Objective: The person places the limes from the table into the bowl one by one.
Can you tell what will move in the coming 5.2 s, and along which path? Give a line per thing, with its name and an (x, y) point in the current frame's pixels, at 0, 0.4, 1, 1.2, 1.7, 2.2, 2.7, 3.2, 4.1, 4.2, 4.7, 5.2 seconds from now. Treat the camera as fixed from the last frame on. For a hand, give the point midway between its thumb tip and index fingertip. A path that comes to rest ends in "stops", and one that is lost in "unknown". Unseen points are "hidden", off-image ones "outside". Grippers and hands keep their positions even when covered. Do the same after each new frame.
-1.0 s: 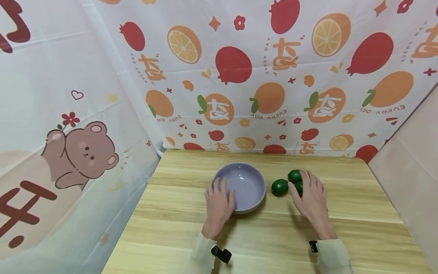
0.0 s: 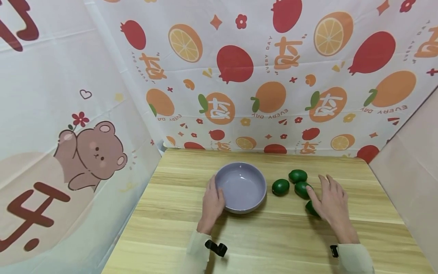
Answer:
green lime: (315, 208) (315, 208) (315, 208) (315, 208) (316, 207) (316, 207) (316, 206) (319, 202) (318, 177) (316, 175) (301, 165) (283, 159)
right hand: (304, 182) (311, 185) (309, 196) (306, 199) (304, 203) (303, 205) (303, 206) (308, 201) (306, 177) (304, 174) (290, 165) (269, 159)

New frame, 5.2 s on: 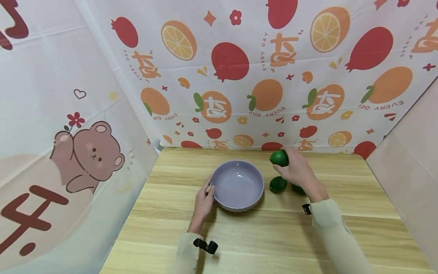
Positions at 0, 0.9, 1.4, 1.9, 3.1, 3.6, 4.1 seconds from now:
green lime: (280, 158) (254, 160) (239, 164) (229, 175) (223, 187) stops
right hand: (267, 158) (239, 159) (224, 164) (214, 175) (208, 186) stops

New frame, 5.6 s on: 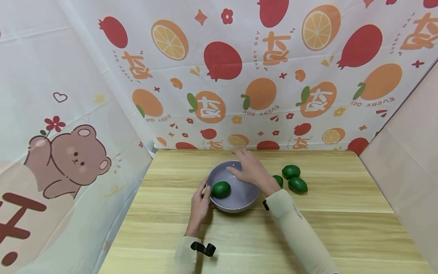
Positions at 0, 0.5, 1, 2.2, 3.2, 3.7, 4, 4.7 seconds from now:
right hand: (218, 161) (239, 155) (261, 152) (286, 172) (284, 181) stops

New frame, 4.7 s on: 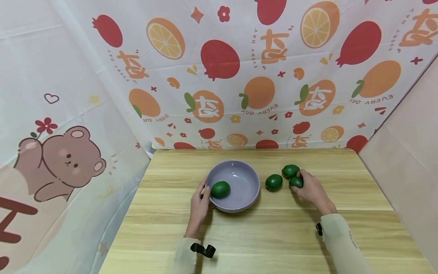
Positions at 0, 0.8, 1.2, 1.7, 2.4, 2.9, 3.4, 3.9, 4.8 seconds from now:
green lime: (297, 183) (297, 176) (293, 171) (283, 163) (272, 159) (265, 158) (256, 159) (245, 163) (233, 168)
right hand: (284, 183) (284, 176) (280, 171) (271, 162) (258, 159) (251, 157) (241, 158) (230, 162) (219, 167)

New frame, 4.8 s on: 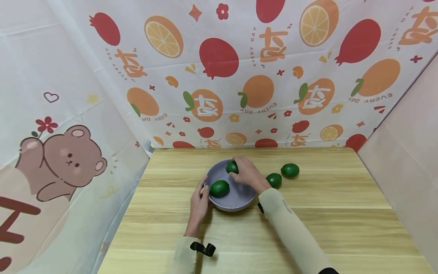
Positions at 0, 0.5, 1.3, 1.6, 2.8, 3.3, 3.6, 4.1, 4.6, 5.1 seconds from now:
green lime: (233, 167) (231, 170) (229, 172) (228, 173) (228, 176) stops
right hand: (218, 167) (217, 171) (214, 172) (214, 172) (213, 172) (213, 169) (214, 167) (217, 161) (229, 158) (245, 155)

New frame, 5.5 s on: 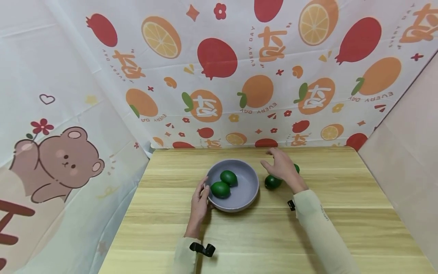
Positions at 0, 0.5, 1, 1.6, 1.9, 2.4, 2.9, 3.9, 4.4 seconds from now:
right hand: (253, 157) (258, 164) (261, 171) (259, 177) (259, 178) (258, 178) (257, 178) (256, 181) (255, 181)

